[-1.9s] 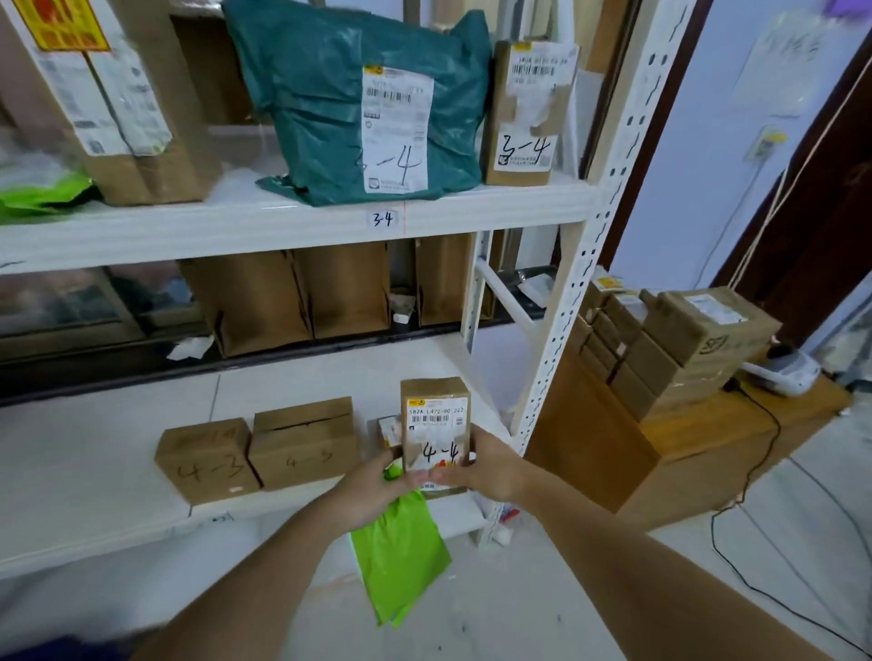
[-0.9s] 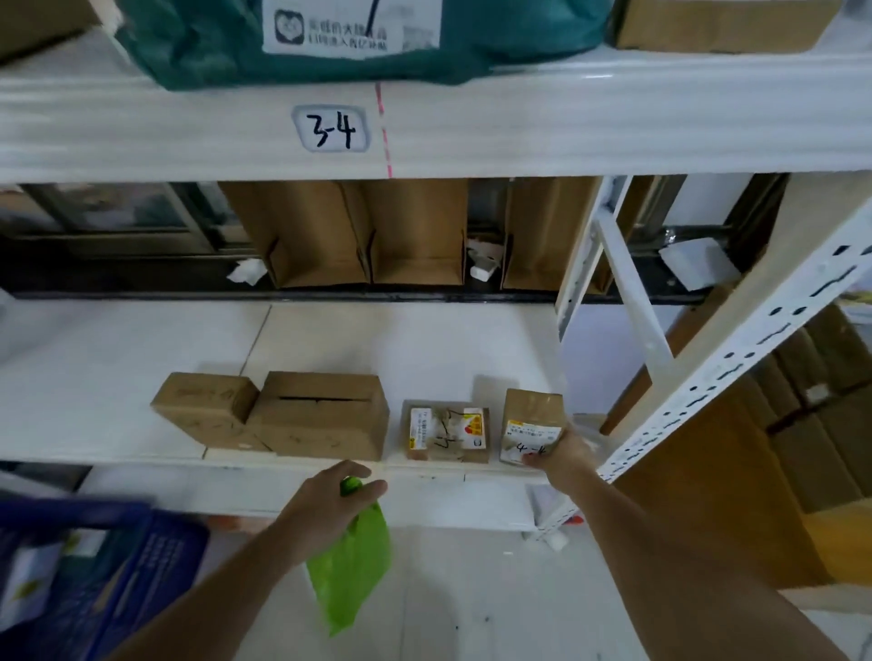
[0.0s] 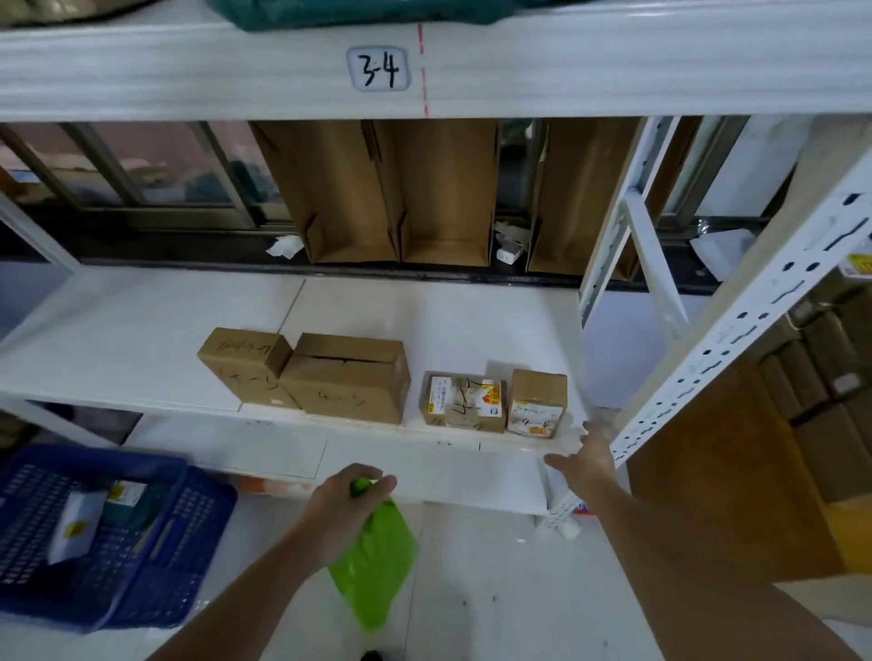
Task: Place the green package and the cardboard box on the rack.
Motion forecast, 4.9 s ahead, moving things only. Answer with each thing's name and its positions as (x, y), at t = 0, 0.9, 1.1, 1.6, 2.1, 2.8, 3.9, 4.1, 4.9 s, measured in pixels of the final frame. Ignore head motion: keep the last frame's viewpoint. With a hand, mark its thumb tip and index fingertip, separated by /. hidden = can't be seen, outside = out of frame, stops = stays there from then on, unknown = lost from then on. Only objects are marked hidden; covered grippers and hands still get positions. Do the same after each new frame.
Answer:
lime green package: (372, 559) outside outside hidden hidden hidden hidden hidden outside
left hand: (397, 476)/(386, 481) (382, 426)/(374, 472) (338, 418)/(370, 446) (443, 507)/(450, 447) (491, 604)/(507, 539) (414, 533)/(436, 482) outside outside outside
right hand: (542, 460)/(582, 429) (465, 579)/(507, 498) (516, 545)/(567, 536) (683, 641)/(712, 576) outside/(669, 515) (504, 581)/(516, 514) outside outside outside

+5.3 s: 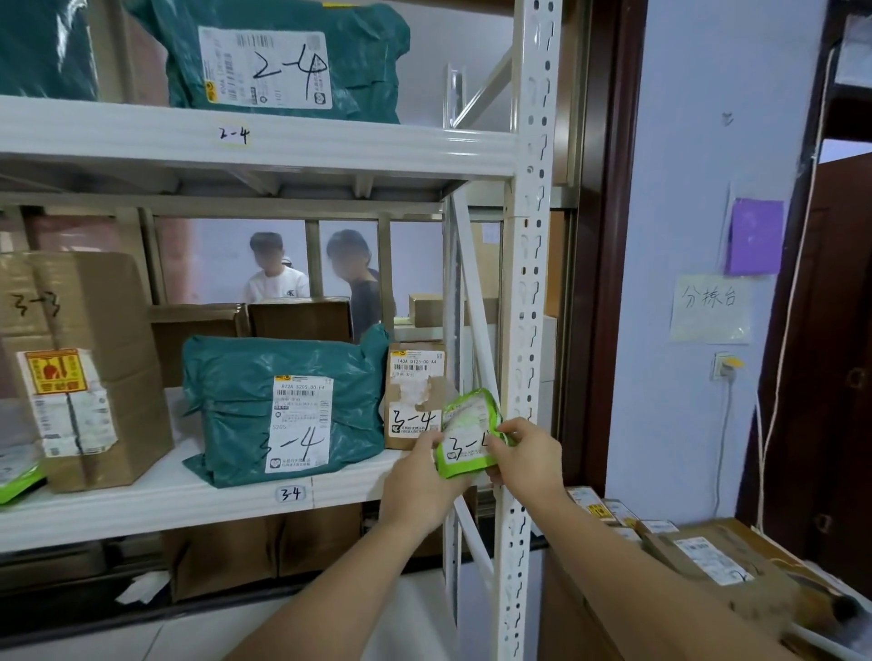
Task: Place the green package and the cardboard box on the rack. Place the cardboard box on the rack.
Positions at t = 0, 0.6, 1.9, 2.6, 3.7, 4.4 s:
left hand: (483, 474)/(452, 441) (460, 464)/(442, 433) outside unknown
right hand: (491, 433)/(495, 428) (515, 463)/(480, 434) outside unknown

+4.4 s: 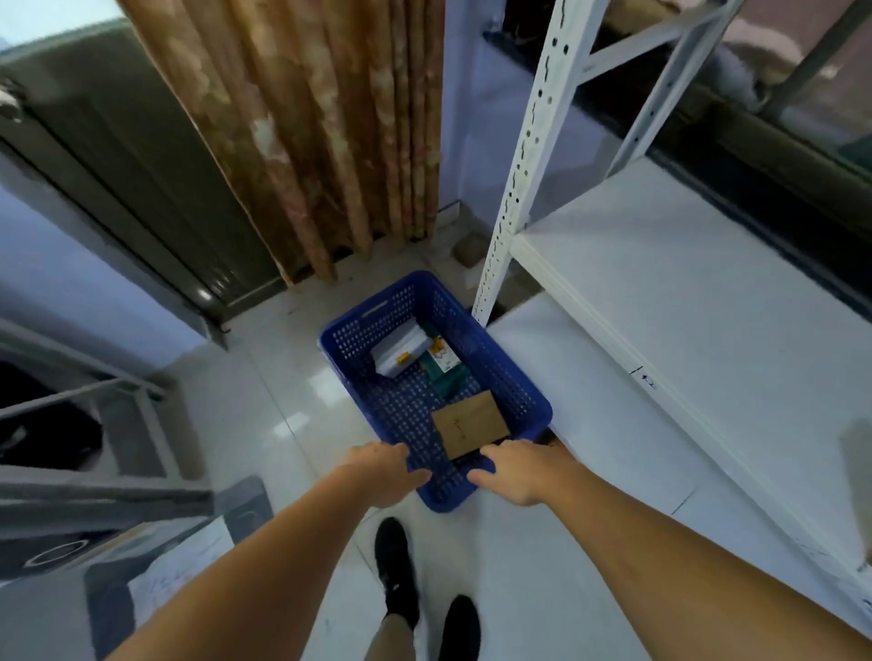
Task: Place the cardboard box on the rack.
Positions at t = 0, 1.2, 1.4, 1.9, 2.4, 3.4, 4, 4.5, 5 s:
flat cardboard box marked 4-4: (470, 424) (466, 428) (455, 418) (430, 295) outside outside hidden hidden hidden
left hand: (430, 472)/(405, 459) (454, 428)/(439, 436) (438, 409)/(420, 412) (415, 265)/(398, 234) outside outside unknown
right hand: (468, 471)/(486, 456) (483, 417)/(502, 404) (478, 413)/(498, 398) (477, 305)/(501, 311) (604, 16)/(634, 26) outside unknown

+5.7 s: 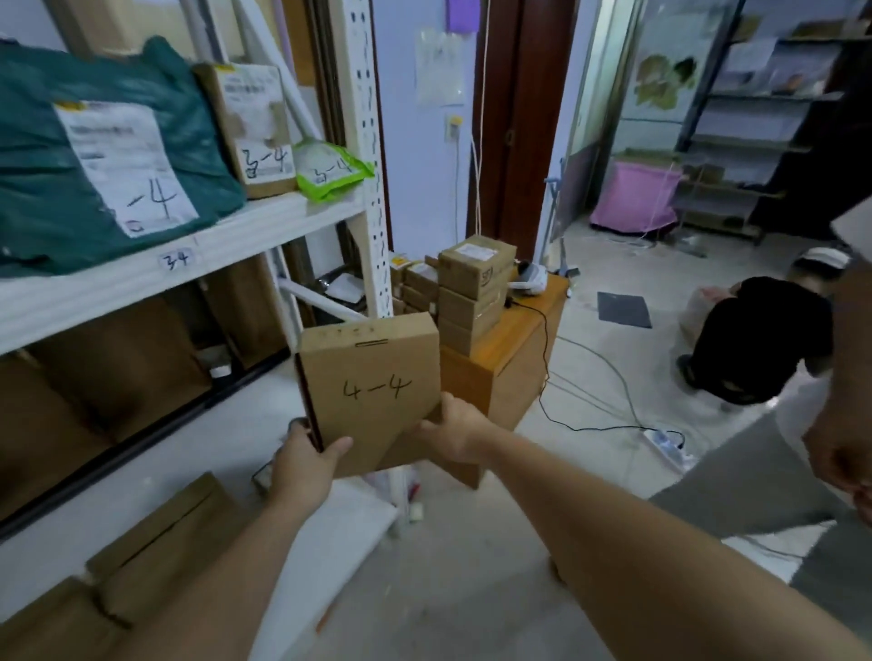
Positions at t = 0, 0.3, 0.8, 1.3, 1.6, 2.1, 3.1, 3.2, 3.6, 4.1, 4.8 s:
flat cardboard box marked 4-4: (372, 395) (305, 378) (232, 391) (237, 414) (256, 421) stops
left hand: (346, 437)/(324, 433) (277, 419)/(247, 415) (219, 408)/(176, 404) (221, 420)/(192, 426) (230, 424)/(205, 436) (232, 433)/(211, 451) (223, 426)/(169, 437) (219, 433)/(163, 439) (283, 552)/(234, 551) (335, 636)/(264, 621) outside
right hand: (412, 419)/(426, 405) (333, 394)/(354, 377) (269, 370)/(281, 371) (250, 384)/(265, 386) (262, 395)/(274, 398) (266, 402)/(279, 394) (313, 388)/(319, 362) (321, 394)/(330, 366) (368, 517)/(376, 477) (407, 593)/(408, 534) outside

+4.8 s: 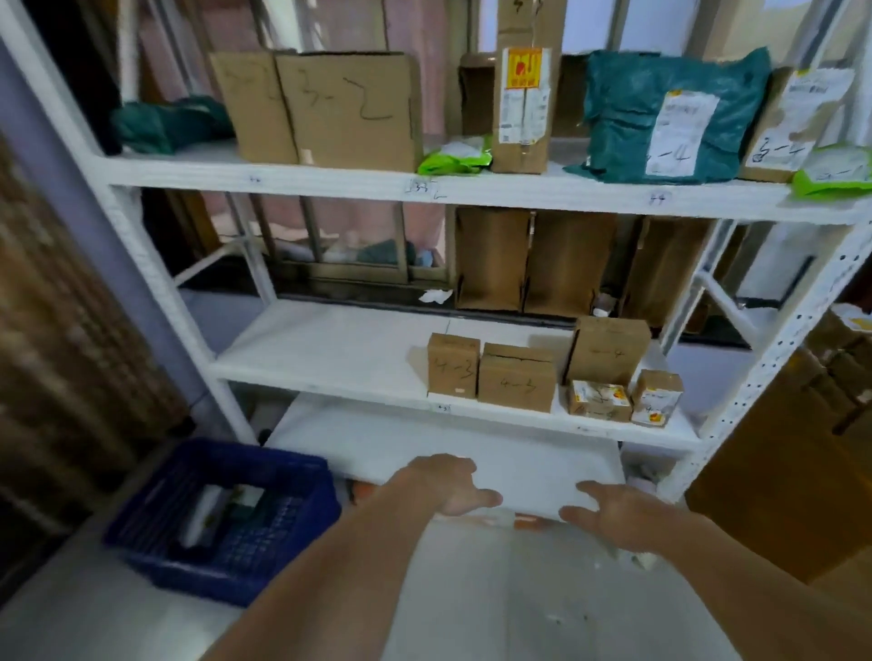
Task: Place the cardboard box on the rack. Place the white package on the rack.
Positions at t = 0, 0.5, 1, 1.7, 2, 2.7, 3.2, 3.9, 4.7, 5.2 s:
white package with yellow sticker: (204, 517) (204, 517) (204, 517) (204, 517) (204, 517) (204, 517) (204, 517) (222, 520) (134, 420) (30, 357)
left hand: (502, 494)/(473, 462) (267, 571)/(241, 567) (134, 587)/(122, 584) (163, 479)/(149, 495) (156, 478)/(144, 498) (168, 501)/(159, 520) (204, 526)/(194, 540) (193, 526)/(188, 538) (103, 431)/(79, 407) outside
right hand: (558, 503)/(579, 484) (333, 551)/(356, 515) (226, 546)/(257, 515) (202, 458)/(229, 450) (193, 461)/(213, 453) (186, 480)/(204, 475) (216, 499)/(221, 487) (213, 500)/(217, 497) (109, 370)/(110, 376) (75, 319)/(77, 292)

